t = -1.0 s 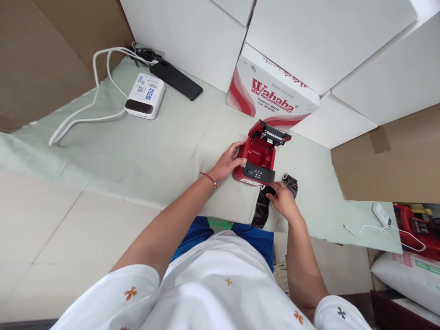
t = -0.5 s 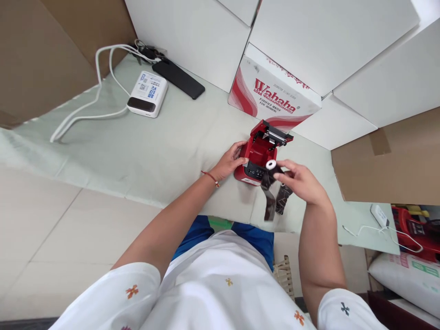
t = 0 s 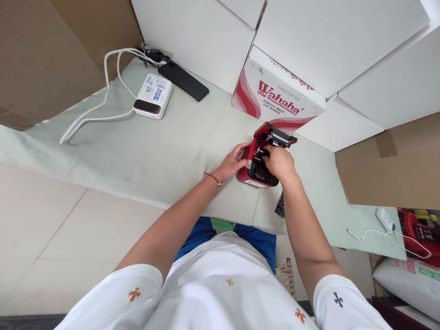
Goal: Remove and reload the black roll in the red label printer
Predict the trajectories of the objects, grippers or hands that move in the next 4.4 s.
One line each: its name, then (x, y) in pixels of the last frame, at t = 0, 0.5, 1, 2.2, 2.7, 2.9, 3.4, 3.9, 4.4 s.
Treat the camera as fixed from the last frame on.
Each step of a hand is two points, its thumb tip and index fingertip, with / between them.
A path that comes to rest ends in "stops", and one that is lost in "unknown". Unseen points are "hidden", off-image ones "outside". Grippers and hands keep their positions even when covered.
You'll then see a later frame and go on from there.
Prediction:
black label roll with longer tail: (262, 159) (261, 160) (261, 160) (261, 160) (261, 160) (261, 160) (261, 160) (257, 161) (288, 173)
left hand: (252, 162)/(252, 145) (251, 161)/(252, 145) (276, 129)/(274, 128) (256, 164)/(263, 157) (253, 164)/(245, 133) (253, 165)/(245, 134) (249, 160)/(246, 142) (208, 134)/(206, 122) (209, 135)/(206, 123)
right hand: (266, 158)/(262, 149) (259, 196)/(254, 180) (257, 199)/(253, 180) (280, 179)/(277, 172) (275, 185)/(269, 174) (269, 190)/(259, 183) (276, 172)/(269, 166) (264, 161)/(260, 157) (295, 173)/(295, 167)

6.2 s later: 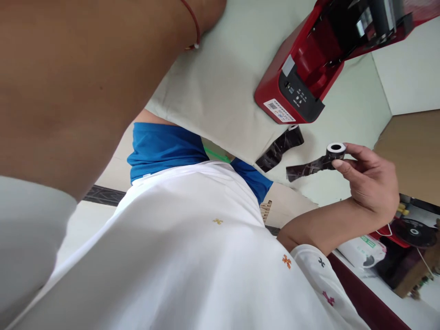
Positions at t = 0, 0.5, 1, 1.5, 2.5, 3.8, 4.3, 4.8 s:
red label printer with black lid: (311, 64) (311, 64) (311, 64) (311, 64) (313, 71) (304, 74) (303, 70) (304, 75)
black label roll with shorter tail: (330, 158) (321, 73) (304, 67) (309, 69) (309, 69) (309, 69) (296, 80) (335, 131)
right hand: (330, 160)/(336, 145) (323, 79)/(328, 57) (312, 67)/(310, 45) (281, 131)/(285, 101) (276, 141)/(278, 113) (283, 137)/(278, 121) (298, 78)/(295, 68) (330, 137)/(326, 130)

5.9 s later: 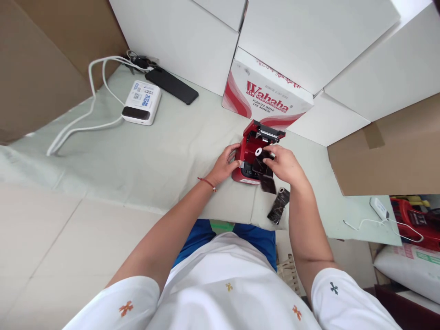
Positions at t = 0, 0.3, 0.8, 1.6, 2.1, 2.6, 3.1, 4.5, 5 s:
black label roll with longer tail: (263, 160) (258, 165) (267, 192) stops
left hand: (242, 161)/(241, 146) (242, 161)/(241, 146) (242, 161)/(241, 146) (241, 162)/(247, 148) (242, 164)/(246, 151) (242, 163)/(235, 138) (243, 162)/(237, 140) (240, 161)/(237, 143) (240, 162)/(238, 144)
right hand: (265, 160)/(259, 151) (257, 158)/(251, 151) (273, 134)/(270, 122) (263, 165)/(256, 159) (262, 168)/(255, 161) (255, 196)/(253, 175) (261, 182)/(254, 177) (279, 191)/(278, 184) (287, 209)/(281, 201)

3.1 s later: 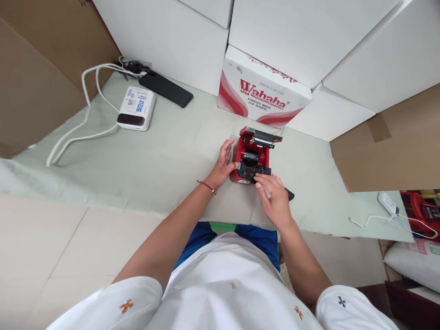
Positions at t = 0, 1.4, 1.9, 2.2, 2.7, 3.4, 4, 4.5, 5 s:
black label roll with shorter tail: (289, 195) (280, 203) (286, 206) (268, 168) (250, 161) (251, 156) hidden hidden hidden
left hand: (240, 163)/(233, 141) (237, 162)/(234, 143) (238, 162)/(235, 144) (238, 163)/(235, 144) (239, 163)/(235, 144) (239, 149)/(237, 134) (239, 150)/(247, 158) (243, 162)/(246, 160) (240, 163)/(231, 133)
right hand: (258, 183)/(251, 178) (279, 190)/(278, 183) (287, 209)/(281, 201) (271, 171)/(264, 161) (254, 156)/(250, 149) (251, 196)/(244, 177) (251, 196)/(245, 178) (251, 196)/(245, 178) (256, 200)/(247, 193)

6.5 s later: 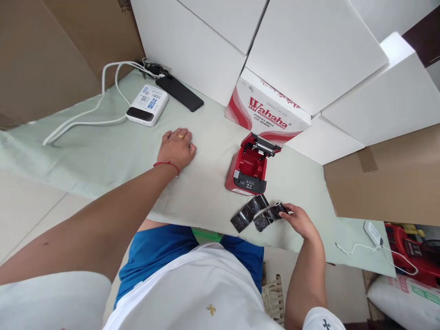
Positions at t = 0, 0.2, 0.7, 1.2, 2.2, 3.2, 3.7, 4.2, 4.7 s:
black label roll with longer tail: (252, 208) (252, 208) (271, 202) (250, 176) (246, 171) hidden hidden hidden hidden
right hand: (280, 211)/(279, 208) (271, 201)/(271, 196) (270, 205)/(262, 197) (254, 170)/(249, 162) (259, 152)/(260, 142) (257, 178)/(245, 169) (252, 201)/(243, 185) stops

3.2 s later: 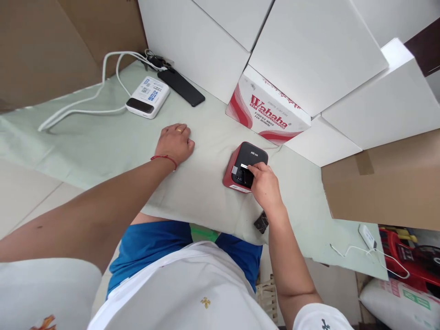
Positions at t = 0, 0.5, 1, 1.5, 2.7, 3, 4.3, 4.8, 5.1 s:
black label roll with longer tail: hidden hidden hidden hidden hidden hidden (272, 177) (255, 203) (255, 203)
black label roll with shorter tail: (262, 222) (262, 222) (262, 222) (262, 222) (262, 222) (262, 222) (262, 222) (271, 211) (270, 212)
left hand: (191, 141)/(193, 130) (191, 141)/(192, 132) (191, 141)/(192, 131) (190, 140)/(192, 132) (237, 171)/(229, 140) (232, 173)/(226, 138) (227, 166)/(233, 160) stops
right hand: (256, 176)/(244, 167) (250, 198)/(242, 181) (249, 198)/(242, 181) (249, 198)/(242, 181) (247, 205)/(245, 188) (249, 204)/(244, 188) (278, 181)/(276, 176) (275, 201)/(274, 196) (275, 207)/(271, 201)

